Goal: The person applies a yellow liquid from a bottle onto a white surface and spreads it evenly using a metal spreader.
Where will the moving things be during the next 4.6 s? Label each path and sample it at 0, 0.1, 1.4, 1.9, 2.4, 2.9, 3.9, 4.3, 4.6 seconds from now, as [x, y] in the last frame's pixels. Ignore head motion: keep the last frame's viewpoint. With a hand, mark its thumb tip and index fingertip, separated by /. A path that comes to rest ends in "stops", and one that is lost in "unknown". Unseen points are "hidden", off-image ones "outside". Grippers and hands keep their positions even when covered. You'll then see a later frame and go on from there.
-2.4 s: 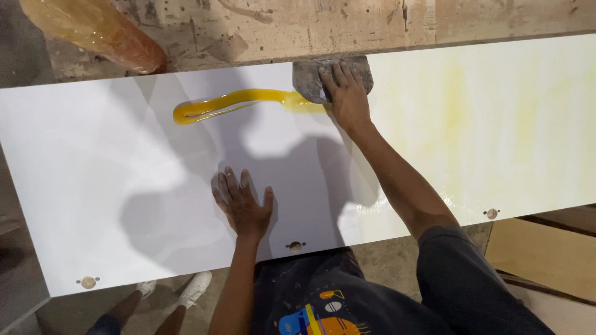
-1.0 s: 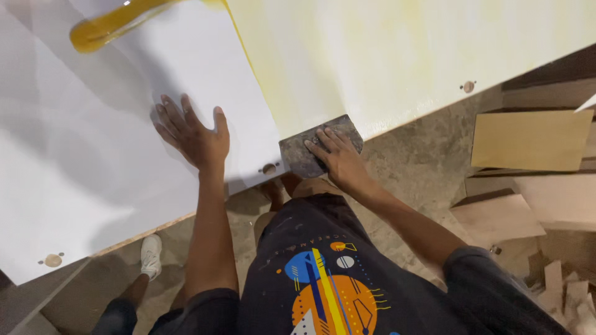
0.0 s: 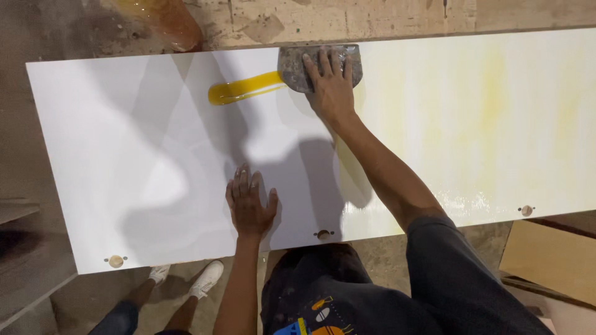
dark metal spreader: [319, 68] [318, 65] [327, 60] [332, 179] [336, 280] [270, 143] [328, 269] [260, 215] [358, 244]
left hand: [272, 189]/[258, 174] [272, 189]/[257, 174] [273, 189]/[257, 173] [267, 187]/[258, 174] [248, 208]/[246, 197] [200, 207]/[193, 198] [200, 210]/[190, 202] [174, 219]/[171, 201] [181, 215]/[181, 202]
right hand: [305, 89]/[305, 55] [307, 86]/[304, 54] [331, 74]/[314, 53] [336, 193]/[319, 172] [344, 290]/[326, 275] [257, 159]/[251, 134] [342, 280]/[324, 265] [252, 243]/[243, 218] [363, 257]/[352, 247]

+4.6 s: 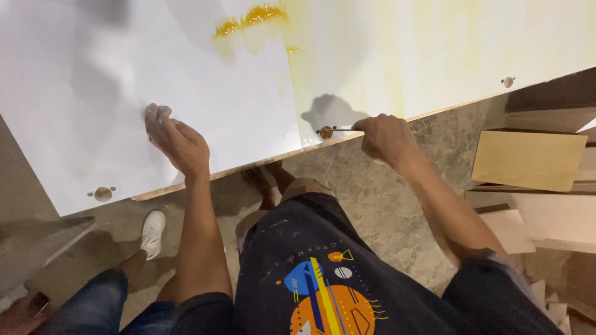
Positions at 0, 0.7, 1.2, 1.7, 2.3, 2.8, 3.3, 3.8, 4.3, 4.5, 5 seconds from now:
dark metal spreader: [365, 129] [357, 127] [352, 127] [303, 91] [325, 107] [311, 115] [347, 105] [304, 110] [315, 131] [324, 161] [286, 111]
right hand: [373, 139]/[358, 136] [345, 132]/[351, 138] [341, 122]/[348, 123] [330, 111]/[316, 97] [349, 120]/[345, 127] [333, 126]/[331, 134] [355, 122]/[349, 117] [303, 126]/[293, 116] [322, 139]/[305, 128] [332, 168]/[311, 153] [305, 130]/[277, 104]

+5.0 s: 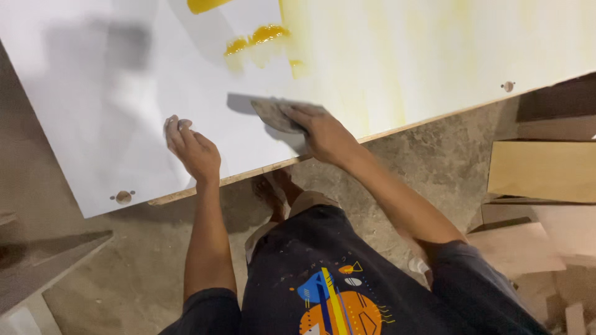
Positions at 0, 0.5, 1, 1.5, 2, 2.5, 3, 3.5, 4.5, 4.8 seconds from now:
dark metal spreader: [289, 114] [257, 76] outside outside outside [296, 153] [289, 181] outside outside [261, 101]
left hand: [188, 134]/[191, 123] [177, 135]/[180, 127] [182, 138]/[181, 130] [179, 135]/[181, 131] [180, 134]/[181, 129] [183, 139]/[189, 130] [179, 139]/[178, 133] [176, 144]/[169, 136] [174, 142]/[168, 134] [174, 137]/[165, 129]
right hand: [307, 131]/[281, 108] [269, 80]/[244, 67] outside outside [274, 7]/outside [285, 173]/[281, 146] [297, 185]/[273, 177] [228, 6]/outside [231, 2]/outside [264, 113]/[243, 101]

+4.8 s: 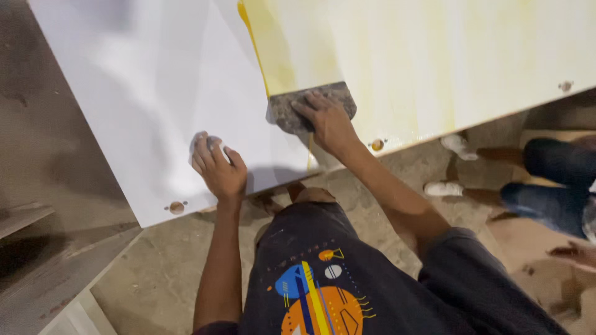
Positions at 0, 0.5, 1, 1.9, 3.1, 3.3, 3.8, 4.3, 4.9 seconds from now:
dark metal spreader: [312, 107] [318, 217] [221, 2] outside [291, 195] [289, 229] [168, 49] [158, 7] [175, 6]
left hand: [227, 148]/[219, 140] [221, 166]/[214, 156] [192, 162]/[182, 150] [190, 162]/[181, 149] [192, 183]/[185, 172] [181, 193]/[173, 180] [169, 173]/[149, 150] [123, 135]/[100, 108] [128, 128]/[107, 101]
right hand: [315, 119]/[293, 107] [340, 218]/[317, 211] [224, 22]/[198, 1] outside [288, 205]/[276, 192] [301, 229]/[285, 225] [186, 62]/[156, 42] [169, 30]/outside [190, 30]/[156, 0]

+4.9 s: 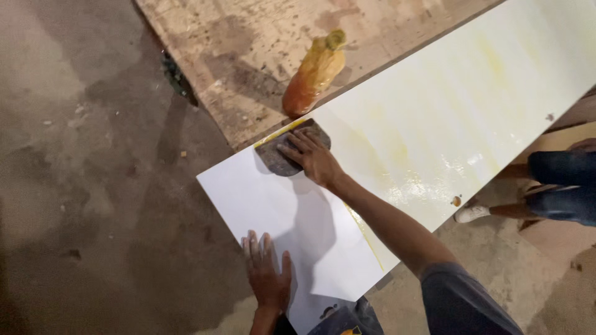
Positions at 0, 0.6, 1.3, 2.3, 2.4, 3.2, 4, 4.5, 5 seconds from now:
dark metal spreader: [292, 147] [292, 143] [320, 180] [401, 303] [416, 320] [278, 202] [243, 190] [178, 186] [297, 205]
left hand: [284, 252]/[267, 235] [284, 253]/[268, 237] [288, 252]/[275, 239] [279, 273]/[255, 272] [278, 272]/[255, 270] [284, 283]/[274, 283] [281, 281]/[261, 293] [278, 285]/[262, 296] [286, 287]/[269, 300]
right hand: [303, 160]/[279, 147] [304, 157]/[277, 144] [325, 191]/[306, 183] [409, 308]/[390, 306] [418, 317]/[401, 316] [282, 209]/[265, 192] [243, 216]/[248, 188] [168, 211]/[183, 181] [292, 232]/[301, 202]

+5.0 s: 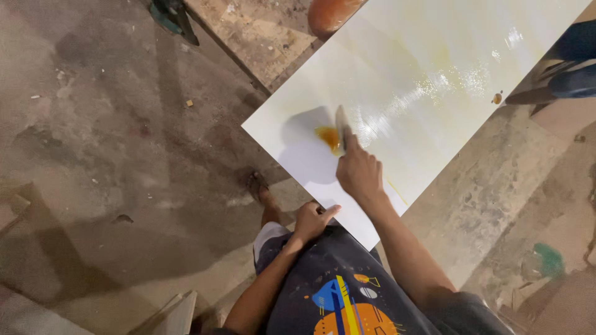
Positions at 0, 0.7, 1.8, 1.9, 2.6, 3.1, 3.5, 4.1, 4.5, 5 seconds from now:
dark metal spreader: [345, 133] [358, 155] [364, 185] [391, 167] [342, 210] [368, 215] [362, 215] [350, 223] [357, 255] [368, 247]
left hand: [341, 209]/[326, 222] [344, 219]/[335, 230] [360, 241]/[351, 245] [360, 240]/[351, 245] [361, 242]/[350, 239] [357, 247]/[361, 239] [328, 256]/[325, 259] [274, 297]/[274, 308] [296, 270]/[297, 275] [311, 276]/[307, 278]
right hand: [345, 160]/[348, 129] [357, 184]/[357, 153] [377, 209]/[368, 184] [393, 194]/[388, 165] [350, 227]/[345, 216] [382, 227]/[362, 213] [366, 227]/[355, 210] [350, 244]/[346, 218] [363, 276]/[355, 259] [379, 265]/[366, 243]

